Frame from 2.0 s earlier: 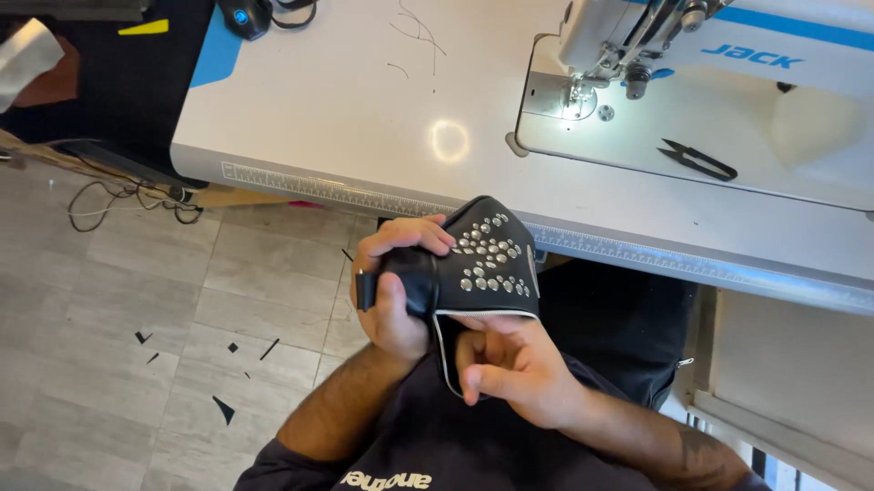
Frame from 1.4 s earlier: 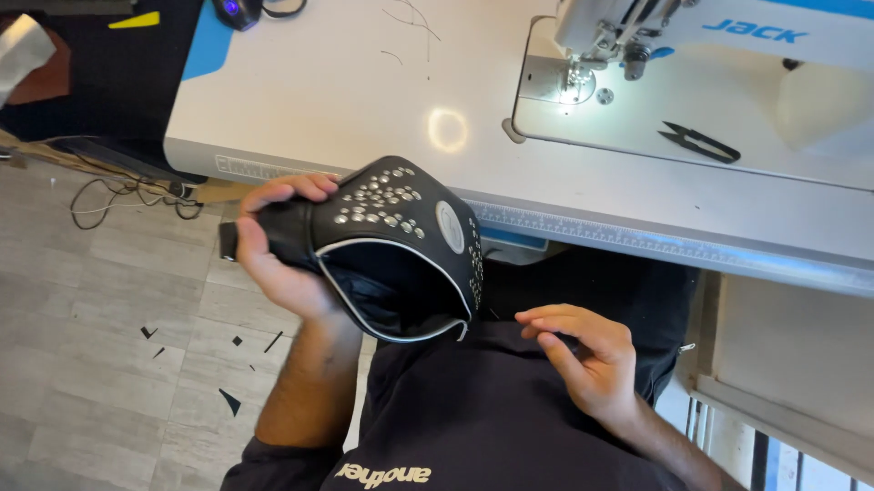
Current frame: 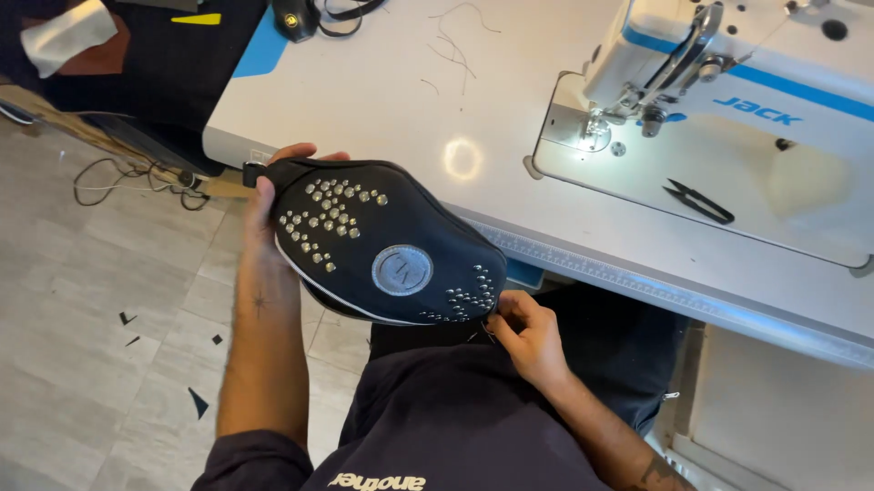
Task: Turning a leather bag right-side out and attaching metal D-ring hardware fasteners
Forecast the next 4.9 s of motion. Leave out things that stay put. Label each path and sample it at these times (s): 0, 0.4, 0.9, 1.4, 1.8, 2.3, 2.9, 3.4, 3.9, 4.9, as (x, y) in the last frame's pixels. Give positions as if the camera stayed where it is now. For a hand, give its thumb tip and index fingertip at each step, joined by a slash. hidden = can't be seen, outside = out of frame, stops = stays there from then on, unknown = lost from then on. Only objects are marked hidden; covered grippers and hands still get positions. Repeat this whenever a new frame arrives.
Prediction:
black studded leather bag: (382, 245) (404, 237) (408, 253) (422, 244) (441, 201) (470, 178) (474, 183) (462, 189) (427, 277) (427, 319)
left hand: (260, 182)/(312, 148) (301, 176)/(314, 163) (302, 195)/(306, 175) (345, 195)/(330, 156) (408, 94)/(416, 65) (534, 86)/(549, 75) (478, 57)/(473, 3) (360, 223)/(371, 220) (315, 227)/(306, 220) (330, 252)/(325, 238)
right hand: (490, 317)/(489, 303) (514, 309)/(503, 292) (496, 311)/(501, 280) (502, 296)/(499, 284) (459, 301)/(465, 277) (526, 301)/(518, 286) (545, 173)/(544, 157) (532, 178)/(532, 163) (484, 313)/(491, 288) (545, 325)/(561, 328)

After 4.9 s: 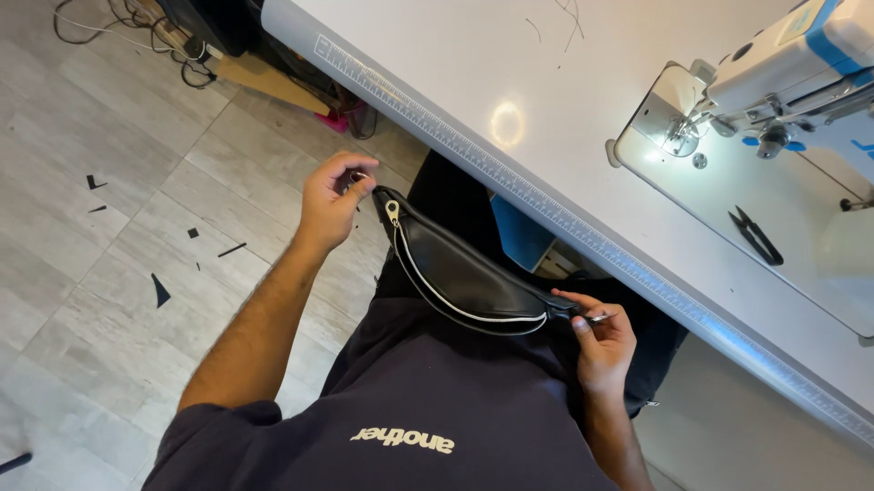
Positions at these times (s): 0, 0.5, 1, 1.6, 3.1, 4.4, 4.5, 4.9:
black studded leather bag: (462, 277) (450, 269) (396, 273) (425, 267) (482, 291) (533, 345) stops
left hand: (379, 178)/(375, 162) (397, 136)/(389, 143) (321, 115)/(321, 116) (266, 172)/(326, 156) (489, 169)/(478, 184) (576, 332)/(599, 286) (576, 324)/(594, 286) (573, 320)/(592, 294)
right hand: (576, 314)/(590, 321) (551, 318)/(564, 305) (500, 356)/(525, 367) (536, 298)/(536, 283) (506, 327)/(494, 306) (574, 302)/(561, 273) stops

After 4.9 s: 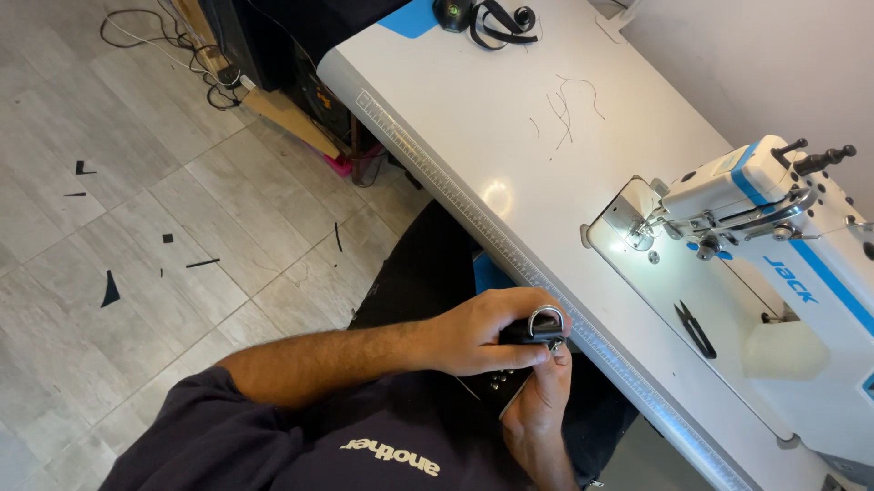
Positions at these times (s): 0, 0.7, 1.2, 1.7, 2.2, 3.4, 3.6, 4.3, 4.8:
black studded leather bag: (505, 375) (503, 363) (505, 361) (503, 362) (501, 364) (494, 361) (495, 360) (501, 361) (504, 353)
left hand: (547, 351)/(565, 334) (538, 324)/(556, 322) (545, 320)/(560, 316) (544, 320)/(561, 319) (543, 316)/(562, 323) (532, 309)/(546, 313) (531, 311)/(548, 315) (542, 310)/(551, 308) (536, 303)/(552, 304)
right hand: (541, 349)/(537, 322) (532, 348)/(519, 329) (536, 347)/(529, 318) (540, 348)/(533, 319) (536, 351)/(530, 325) (516, 363)/(517, 326) (512, 366)/(517, 323) (521, 375)/(536, 324) (509, 368)/(528, 307)

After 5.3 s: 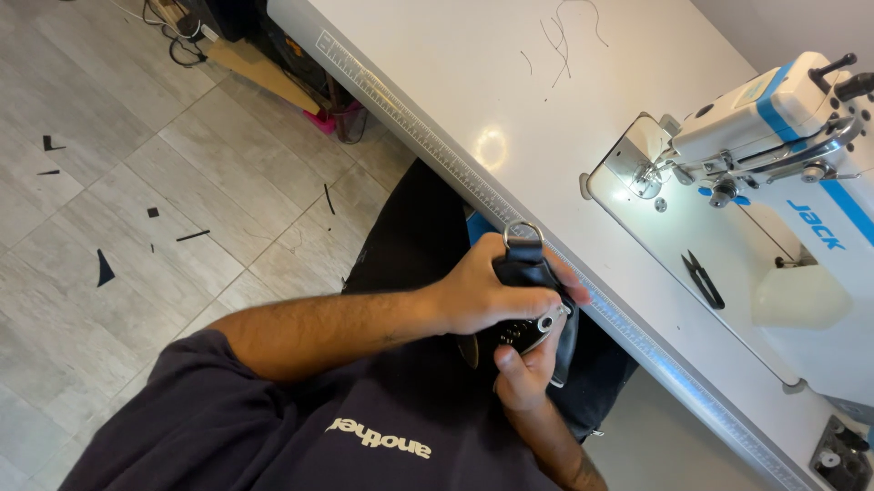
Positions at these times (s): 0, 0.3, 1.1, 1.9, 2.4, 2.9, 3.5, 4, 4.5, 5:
black studded leather bag: (511, 334) (516, 339) (527, 336) (564, 353) (699, 439) (631, 388) (620, 404) (574, 373) (537, 345) (539, 347)
left hand: (553, 301)/(572, 291) (560, 326)/(579, 257) (547, 313)/(582, 304) (533, 353)/(584, 313) (506, 483)/outside (537, 303)/(568, 294) (564, 319)/(544, 326) (506, 321)/(500, 325) (462, 315)/(444, 334) (460, 319)/(445, 333)
right hand: (508, 351)/(543, 286) (545, 346)/(565, 278) (516, 351)/(549, 298) (559, 398)/(511, 326) unknown

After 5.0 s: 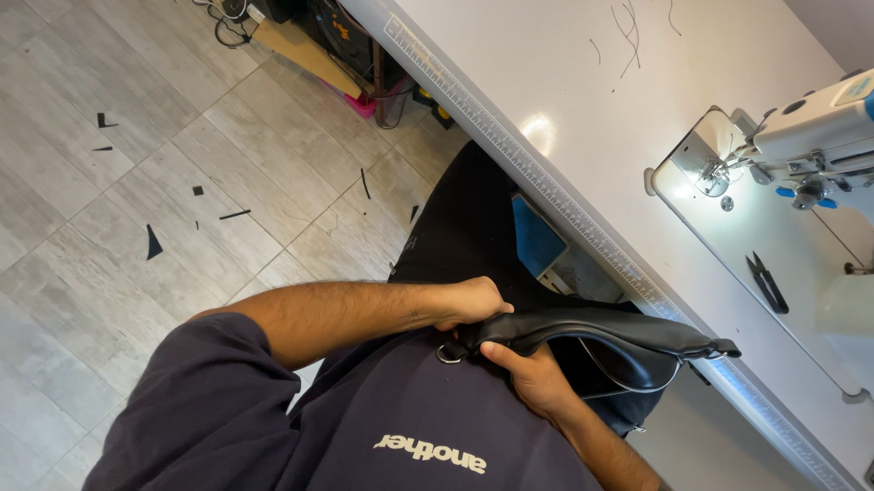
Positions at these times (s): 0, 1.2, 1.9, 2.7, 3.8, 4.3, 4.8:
left hand: (515, 309)/(501, 321) (503, 327)/(502, 334) stops
right hand: (485, 345)/(482, 327) (492, 343)/(497, 306) (502, 357)/(503, 318) (506, 384)/(497, 355) (500, 353)/(498, 328) (494, 352)/(492, 334) (494, 352)/(493, 335)

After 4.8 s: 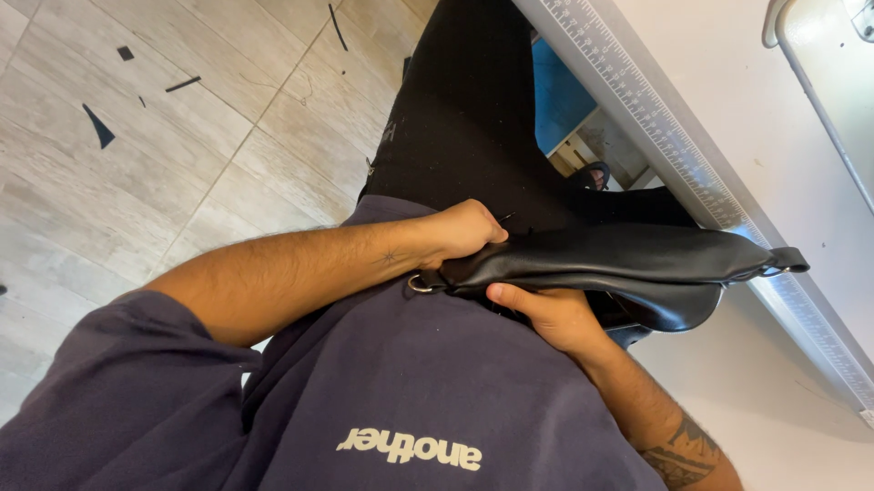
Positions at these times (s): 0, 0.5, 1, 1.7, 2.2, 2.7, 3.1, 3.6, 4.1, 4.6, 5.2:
black studded leather bag: (617, 269) (616, 272) (614, 273) (616, 275) (621, 275) (613, 281) (621, 281) (611, 292) (612, 296) (622, 288) (614, 283)
right hand: (489, 287)/(489, 262) (492, 279)/(494, 260) (483, 293)/(480, 265) (500, 295)/(494, 263) (506, 291)/(501, 259) (490, 294)/(486, 255) (494, 289)/(490, 258) (507, 271)/(511, 227) (514, 284)/(518, 241) (514, 286)/(516, 236) (513, 282)/(505, 245)

